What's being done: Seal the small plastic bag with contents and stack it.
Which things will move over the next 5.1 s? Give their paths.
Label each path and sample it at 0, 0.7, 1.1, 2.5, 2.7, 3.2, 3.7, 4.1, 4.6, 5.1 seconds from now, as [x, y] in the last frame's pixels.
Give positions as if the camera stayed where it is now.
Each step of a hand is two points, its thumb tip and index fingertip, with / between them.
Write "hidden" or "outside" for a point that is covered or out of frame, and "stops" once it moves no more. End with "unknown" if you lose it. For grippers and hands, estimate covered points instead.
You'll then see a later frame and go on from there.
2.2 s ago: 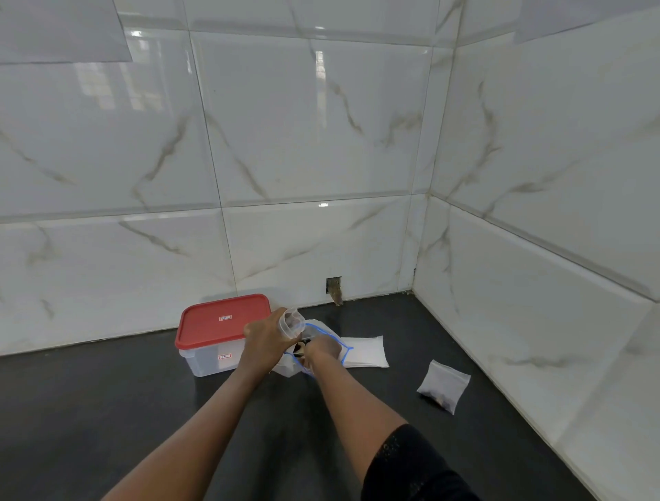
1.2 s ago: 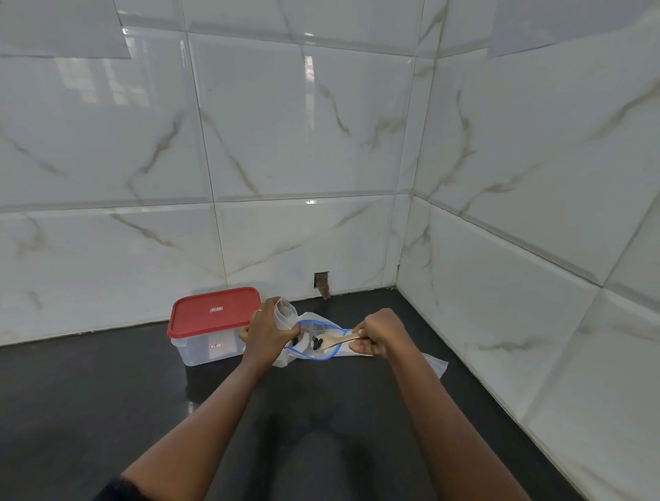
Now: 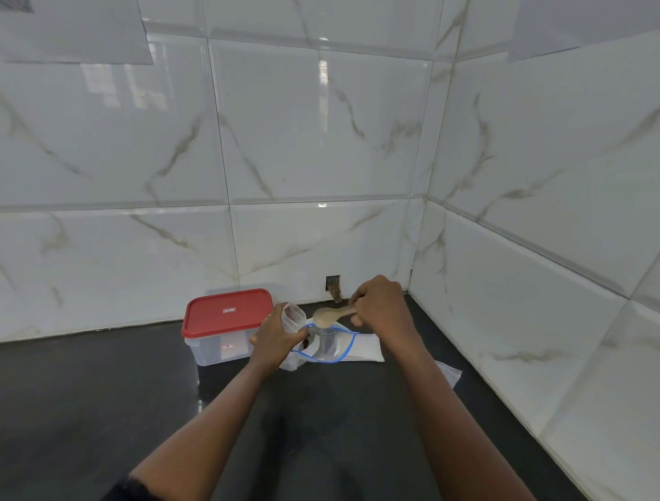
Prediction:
small clear plastic bag: [293, 318] [298, 317] [299, 315] [303, 311] [308, 312] [309, 323] [308, 334] [312, 334] [314, 325] [314, 320]
large zip bag with blue seal: [320, 345] [316, 337] [316, 335] [321, 333] [325, 335] [325, 344] [325, 355] [329, 356] [333, 351] [335, 348]
small wooden spoon: [334, 314] hidden hidden [310, 329] [316, 336] [335, 357] [339, 369] [346, 368] [354, 356] [368, 317]
left hand: [311, 330]/[295, 311] [310, 321]/[302, 318] [312, 317]/[304, 315] [316, 311]/[304, 311] [315, 311]/[306, 309] [317, 325]/[307, 316] [318, 336]/[307, 321] [322, 338]/[310, 326] [327, 333]/[313, 321] [332, 337]/[314, 312]

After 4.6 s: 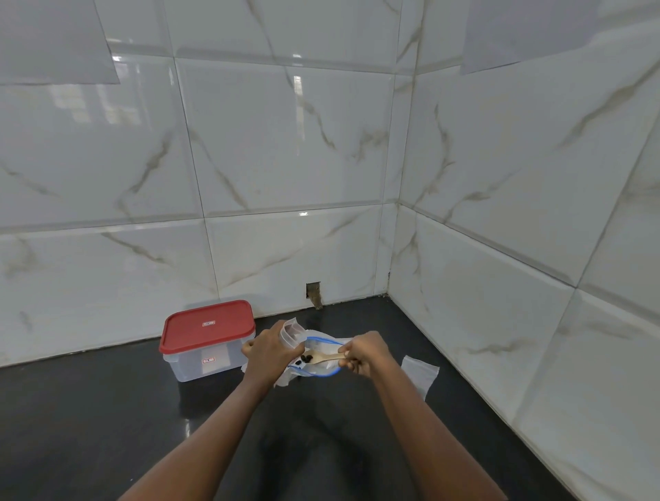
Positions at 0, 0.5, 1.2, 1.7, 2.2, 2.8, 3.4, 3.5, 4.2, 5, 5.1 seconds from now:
small clear plastic bag: [293, 333] [293, 327] [291, 327] [290, 328] [297, 342] [294, 334] [340, 342] [346, 347] [372, 353] [383, 353] [384, 356]
large zip bag with blue seal: [312, 356] [315, 353] [316, 351] [314, 350] [304, 370] [296, 376] [283, 380] stops
small wooden spoon: [325, 357] [337, 321] [303, 315] [329, 350] [313, 369] [294, 393] stops
left hand: [305, 339]/[292, 328] [311, 342]/[293, 319] [306, 336]/[285, 315] [305, 338]/[288, 316] [309, 367]/[301, 330] [310, 353]/[296, 317] [329, 315]/[342, 316] [334, 320]/[343, 324] [359, 328]/[366, 331] [381, 337]/[382, 335] [386, 340]/[384, 338]
right hand: [352, 355]/[340, 356] [372, 318]/[357, 318] [333, 307]/[314, 302] [348, 336]/[347, 334] [319, 358]/[312, 359] [301, 394]/[304, 385] [352, 327]/[353, 325] [362, 331]/[362, 331] [400, 348]/[389, 342] [395, 339]/[390, 337] [396, 342]/[391, 339]

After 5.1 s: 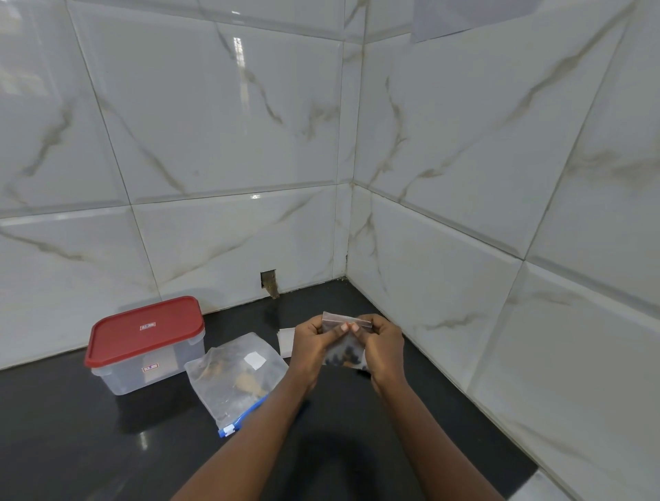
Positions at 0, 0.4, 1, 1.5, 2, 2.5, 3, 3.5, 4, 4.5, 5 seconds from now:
small clear plastic bag: [345, 343] [349, 346] [351, 349] [354, 350] [365, 357] [373, 367] stops
small clear plastic bag: [287, 343] [287, 343] [287, 343] [287, 343] [287, 343] [287, 343] [287, 343] [304, 332] [307, 325] [311, 301] [314, 311]
left hand: [346, 327]/[345, 324] [349, 327]/[348, 324] [348, 327]/[350, 328] [339, 327]/[343, 327] [343, 327]/[350, 331] [357, 342]/[361, 344] [356, 342]/[356, 339] [309, 324]/[307, 320] [310, 325]/[308, 329] [308, 298]/[314, 307] [313, 309]/[316, 320]
right hand: [357, 327]/[352, 325] [356, 327]/[353, 325] [361, 331]/[360, 332] [375, 338]/[372, 336] [387, 354]/[383, 352] [389, 363]/[388, 360] [398, 355]/[405, 352] [320, 338]/[330, 342] [327, 336]/[328, 343] [312, 312]/[312, 305] [313, 316]/[315, 318]

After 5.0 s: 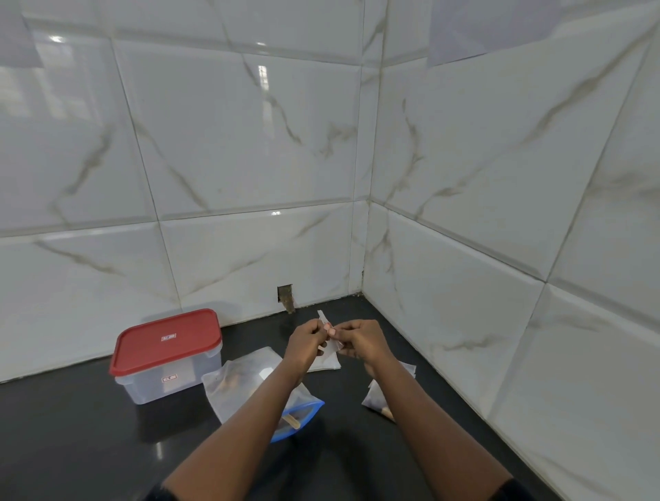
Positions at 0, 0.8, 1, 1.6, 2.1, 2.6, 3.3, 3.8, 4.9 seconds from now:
small clear plastic bag: [328, 329] [331, 351] [327, 357] [328, 348] [312, 359] [288, 371] [257, 351] [236, 350] [233, 353]
large zip bag with blue seal: [251, 386] [251, 386] [251, 386] [251, 386] [251, 386] [260, 408] [266, 380] [255, 371] [259, 373]
small wooden spoon: [290, 419] [290, 419] [290, 419] [290, 419] [290, 419] [290, 419] [255, 393] hidden [235, 388]
left hand: [328, 325]/[331, 337] [326, 335]/[323, 352] [331, 337]/[316, 350] [343, 370]/[335, 329] [324, 370]/[317, 347] [300, 390]/[286, 352] [269, 365]/[257, 339] [247, 371]/[238, 338] [250, 366]/[237, 343]
right hand: [327, 333]/[329, 334] [340, 335]/[334, 334] [342, 341]/[330, 342] [329, 348]/[329, 342] [308, 354]/[310, 355] [309, 393]/[317, 392] [276, 390]/[272, 380] [272, 359]/[266, 357] [248, 392]/[253, 385]

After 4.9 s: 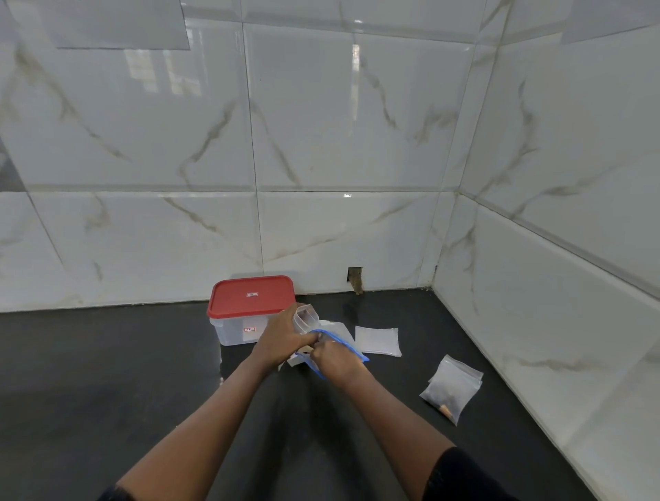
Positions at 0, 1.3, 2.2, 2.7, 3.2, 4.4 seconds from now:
small clear plastic bag: [305, 319] [311, 313] [313, 307] [315, 309] [318, 306] [328, 333]
large zip bag with blue seal: [326, 342] [330, 343] [328, 335] [330, 336] [335, 337] [342, 357]
small wooden spoon: [306, 350] [316, 347] [316, 341] [317, 339] [318, 338] [350, 365]
left hand: [321, 334]/[311, 311] [322, 329]/[317, 305] [324, 321]/[321, 300] [327, 323]/[322, 299] [328, 320]/[320, 292] [341, 349]/[330, 319]
right hand: [315, 356]/[319, 351] [341, 346]/[335, 340] [322, 328]/[318, 326] [332, 333]/[330, 328] [336, 329]/[333, 328] [374, 356]/[372, 362]

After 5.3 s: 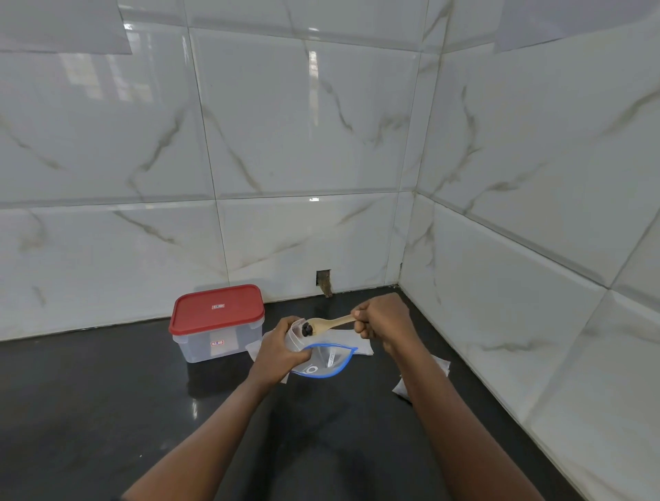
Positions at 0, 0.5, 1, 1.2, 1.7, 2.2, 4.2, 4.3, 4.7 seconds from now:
small clear plastic bag: [299, 335] [296, 329] [287, 315] [279, 316] [283, 315] [280, 316] hidden [271, 324] [284, 318]
large zip bag with blue seal: [317, 356] [315, 351] [310, 340] [300, 341] [303, 342] [302, 340] hidden [297, 350] [308, 346]
small wooden spoon: [330, 323] [314, 315] [317, 337] hidden hidden hidden hidden [281, 352] hidden
left hand: [316, 350]/[304, 319] [313, 342]/[298, 313] [302, 324]/[291, 305] [294, 323]/[286, 307] [297, 324]/[289, 306] [293, 328]/[287, 306] unknown
right hand: [360, 313]/[352, 318] [337, 302]/[331, 298] [342, 322]/[328, 317] [319, 345]/[311, 342] [313, 336]/[311, 339] [285, 341]/[288, 335] unknown

